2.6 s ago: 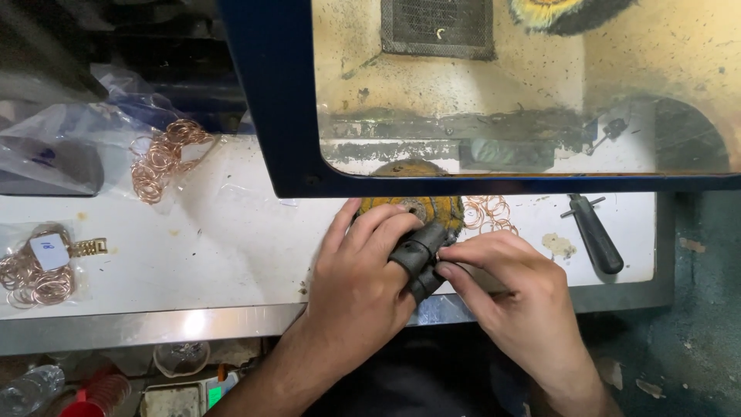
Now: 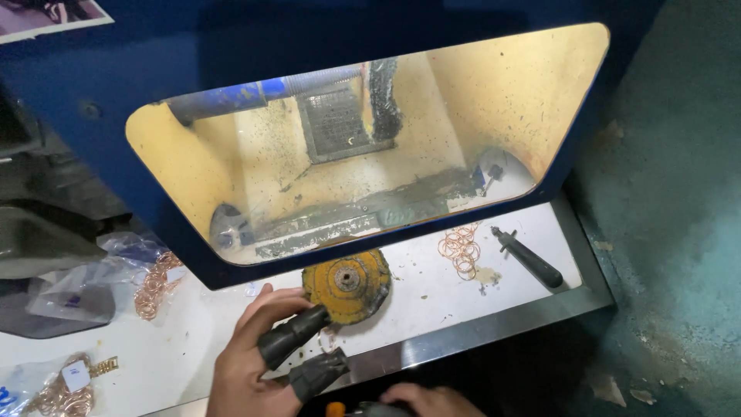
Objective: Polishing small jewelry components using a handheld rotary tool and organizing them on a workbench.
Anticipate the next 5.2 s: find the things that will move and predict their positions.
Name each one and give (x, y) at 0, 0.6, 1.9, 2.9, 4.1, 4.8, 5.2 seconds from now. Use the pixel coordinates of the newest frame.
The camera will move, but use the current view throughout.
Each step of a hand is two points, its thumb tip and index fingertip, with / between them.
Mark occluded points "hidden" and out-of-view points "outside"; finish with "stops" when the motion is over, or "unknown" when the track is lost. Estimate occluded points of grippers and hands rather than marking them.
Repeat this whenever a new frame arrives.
handheld rotary tool with small orange wheel: (373, 410) (454, 257) (461, 268) (426, 294) stops
pair of thin rose-gold rings: hidden (398, 277) (380, 305) hidden hidden hidden hidden
left hand: (341, 358)/(313, 313) (372, 288)/(396, 263) (375, 322)/(375, 289) (367, 315)/(369, 292) (354, 321)/(374, 289) (356, 315)/(369, 295) (364, 314)/(371, 293)
right hand: outside/(401, 392) (449, 279)/(462, 247) (463, 283)/(466, 256) (410, 303)/(418, 280) stops

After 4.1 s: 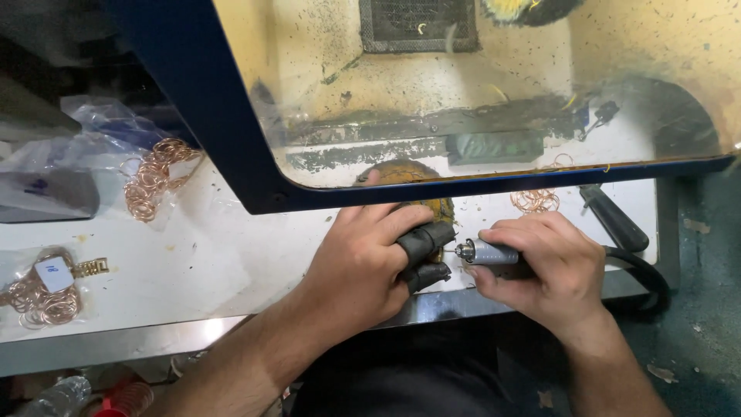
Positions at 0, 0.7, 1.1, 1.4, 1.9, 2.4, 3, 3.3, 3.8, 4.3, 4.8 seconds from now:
handheld rotary tool with small orange wheel: (494, 253) (497, 253) (497, 254) (498, 254) (498, 253) (496, 254) (496, 253) (497, 254) (582, 246) (574, 243) (574, 245)
pair of thin rose-gold rings: hidden hidden hidden hidden hidden hidden hidden hidden (433, 263) (427, 262) (330, 249)
left hand: (401, 268)/(435, 236) (405, 262)/(426, 242) (414, 262)/(428, 240) (416, 262)/(424, 242) (427, 264)/(433, 236) (409, 265)/(430, 238) (412, 264)/(428, 239) (408, 265)/(426, 240) (411, 264)/(427, 250) (417, 269)/(423, 247) (314, 277)/(306, 246)
right hand: (469, 260)/(487, 233) (469, 261)/(490, 235) (470, 261)/(487, 235) (471, 261)/(489, 236) (471, 262)/(487, 234) (469, 262)/(486, 235) (471, 261)/(488, 234) (470, 263)/(488, 236) (540, 248)/(580, 230) (543, 244)/(579, 227) (544, 242)/(581, 230)

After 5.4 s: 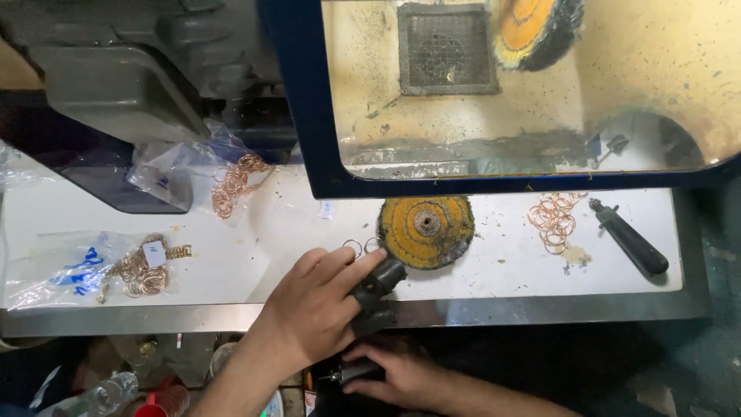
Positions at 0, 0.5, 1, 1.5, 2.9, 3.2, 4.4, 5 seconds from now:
left hand: (371, 307)/(372, 285) (359, 322)/(358, 286) (417, 342)/(427, 306) (426, 321)/(426, 277) (421, 310)/(418, 270) (426, 314)/(419, 275) (427, 313)/(416, 270) (421, 310)/(414, 272)
right hand: (346, 389)/(347, 360) outside/(291, 380) (445, 386)/(451, 403) (596, 228)/(610, 197) (598, 202)/(597, 193) (596, 201)/(616, 198) (484, 217)/(475, 200) (447, 264)/(453, 231)

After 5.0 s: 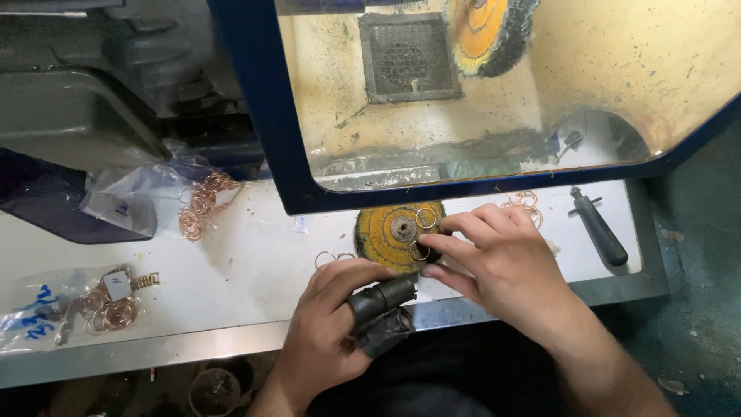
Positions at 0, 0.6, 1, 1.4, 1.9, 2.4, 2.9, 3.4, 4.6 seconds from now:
thin rose-gold ring: (420, 250) (430, 252) (424, 261) (430, 261) (419, 266) stops
thin rose-gold ring: (425, 217) (425, 217) (425, 217) (425, 217) (425, 217) (428, 230) (431, 249) (436, 251) (426, 266)
left hand: (399, 320)/(390, 283) (402, 318)/(391, 279) (415, 302)/(398, 263) (418, 274)/(409, 259) (418, 281)/(399, 265) (398, 284)/(395, 265) (410, 279)/(402, 254) (401, 285)/(400, 262) (399, 287)/(402, 261)
right hand: (423, 270)/(425, 237) (431, 254)/(422, 244) (421, 258)/(432, 247) (429, 259)/(455, 245) (436, 214)/(431, 200) (438, 233)/(434, 221) (434, 255)/(436, 245) (443, 253)/(449, 261) (433, 273)/(426, 259)

